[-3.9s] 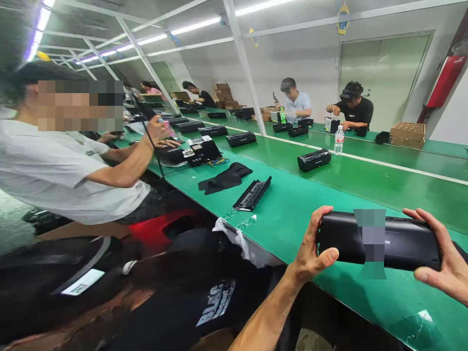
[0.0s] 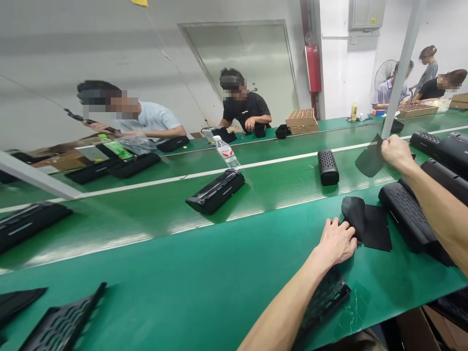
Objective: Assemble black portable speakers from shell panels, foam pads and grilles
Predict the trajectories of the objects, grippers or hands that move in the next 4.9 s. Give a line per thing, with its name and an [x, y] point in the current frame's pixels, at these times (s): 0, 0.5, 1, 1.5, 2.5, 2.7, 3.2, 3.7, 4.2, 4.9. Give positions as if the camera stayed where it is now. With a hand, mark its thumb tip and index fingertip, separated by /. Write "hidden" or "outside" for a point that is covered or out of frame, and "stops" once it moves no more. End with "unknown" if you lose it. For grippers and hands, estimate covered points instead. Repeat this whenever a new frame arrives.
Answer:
black slotted grille panel: [322, 302] [322, 302] [320, 302] [322, 305] [323, 321] [323, 324] [327, 327] stops
black mesh sheet: [359, 234] [347, 246] [321, 304] [323, 308] [324, 325] [324, 328] [328, 329] stops
left hand: [356, 239]/[352, 241] [329, 246]/[326, 227] [299, 297]/[299, 294] [287, 302]/[286, 309] [292, 335]/[291, 311] [291, 336]/[291, 312] [293, 350]/[295, 313] [292, 342]/[294, 313] [291, 340]/[294, 315] [291, 347]/[294, 312]

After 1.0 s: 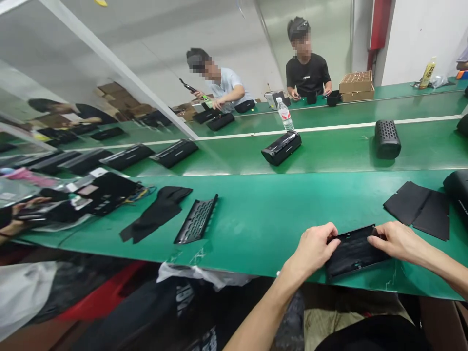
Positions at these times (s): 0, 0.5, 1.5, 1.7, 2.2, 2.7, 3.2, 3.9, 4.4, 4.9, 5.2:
black slotted grille panel: [356, 253] [356, 256] [359, 266] [359, 268] [361, 272] [361, 272] [361, 272] [361, 272] [352, 268] [314, 273] [295, 275]
black mesh sheet: [356, 254] [356, 258] [360, 269] [359, 272] [362, 274] [362, 275] [361, 275] [361, 274] [353, 271] [315, 273] [297, 275]
left hand: [338, 242]/[337, 241] [327, 243]/[325, 247] [334, 264]/[331, 249] [332, 265]/[330, 250] [331, 275]/[332, 252] [331, 269]/[332, 252] [330, 268]/[332, 253] [330, 273]/[332, 251] [306, 255]/[322, 248] [279, 280]/[316, 250] [265, 264]/[309, 244]
right hand: [368, 239]/[384, 247] [371, 232]/[373, 229] [375, 239]/[378, 248] [376, 240]/[377, 247] [380, 245]/[380, 250] [379, 248]/[381, 252] [379, 249]/[381, 253] [379, 249]/[381, 252] [379, 243]/[379, 250] [348, 265]/[344, 271] [335, 230]/[340, 228]

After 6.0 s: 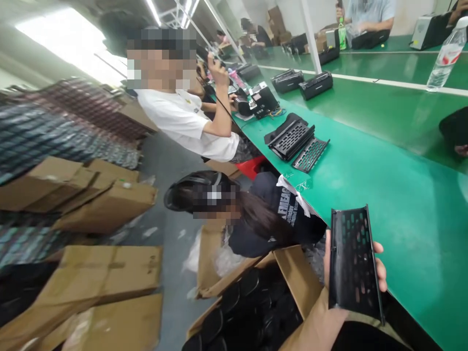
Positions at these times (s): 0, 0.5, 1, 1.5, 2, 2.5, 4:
black slotted grille panel: [354, 263] [384, 289] [439, 302] [466, 327] hidden hidden hidden
black mesh sheet: [354, 263] [384, 289] [442, 303] hidden hidden hidden hidden
black speaker shell: [455, 132] [464, 163] outside outside outside outside outside
left hand: [330, 231]/[380, 252] [353, 242]/[421, 282] [404, 265]/outside [424, 272]/outside [428, 252]/outside [433, 233]/outside outside

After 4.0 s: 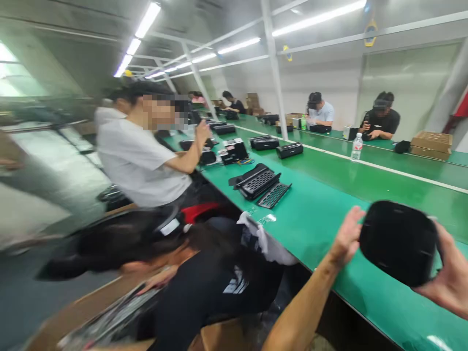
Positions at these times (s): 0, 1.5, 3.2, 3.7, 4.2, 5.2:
black slotted grille panel: hidden hidden [394, 245] [406, 249] [377, 232] hidden
black speaker shell: [398, 243] [392, 251] [395, 252] [407, 255] [375, 234] hidden
left hand: [359, 234]/[363, 210] [362, 256]/[353, 221] unknown

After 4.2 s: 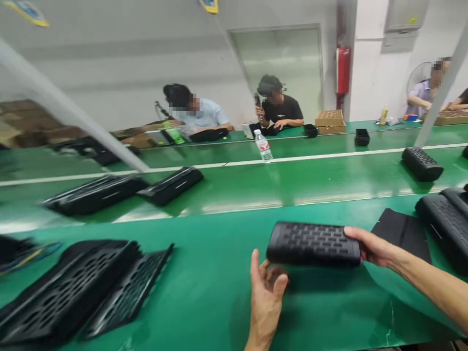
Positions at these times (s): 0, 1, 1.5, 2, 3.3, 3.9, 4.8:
black slotted grille panel: [130, 291] [130, 291] [231, 299] [344, 309] [349, 313] [349, 313] [348, 316]
black mesh sheet: hidden hidden [389, 234] [397, 230] hidden [350, 284] [343, 314]
left hand: [279, 278]/[259, 253] [291, 287]/[288, 276] unknown

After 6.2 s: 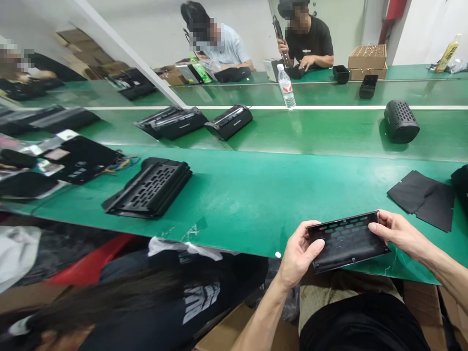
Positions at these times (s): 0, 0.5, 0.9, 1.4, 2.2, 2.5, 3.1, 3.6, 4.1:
black slotted grille panel: [347, 242] [347, 234] [347, 235] [347, 237] [347, 238] [347, 237] [346, 236] [344, 234] [289, 229]
black mesh sheet: [347, 245] [347, 236] [347, 238] [348, 240] [347, 240] [347, 240] [347, 238] [345, 236] [292, 230]
left hand: [324, 240]/[320, 226] [322, 232]/[323, 223] [323, 236]/[324, 222] [322, 237]/[325, 219] [320, 238]/[322, 223] [320, 237]/[322, 223] [319, 234]/[322, 219] [313, 227]/[321, 219] [260, 245]/[294, 217]
right hand: [367, 222]/[378, 229] [367, 215]/[376, 230] [368, 214]/[375, 229] [369, 214]/[376, 228] [368, 219]/[373, 228] [368, 218]/[372, 228] [365, 218]/[370, 228] [370, 216]/[377, 230] [327, 223]/[332, 236]

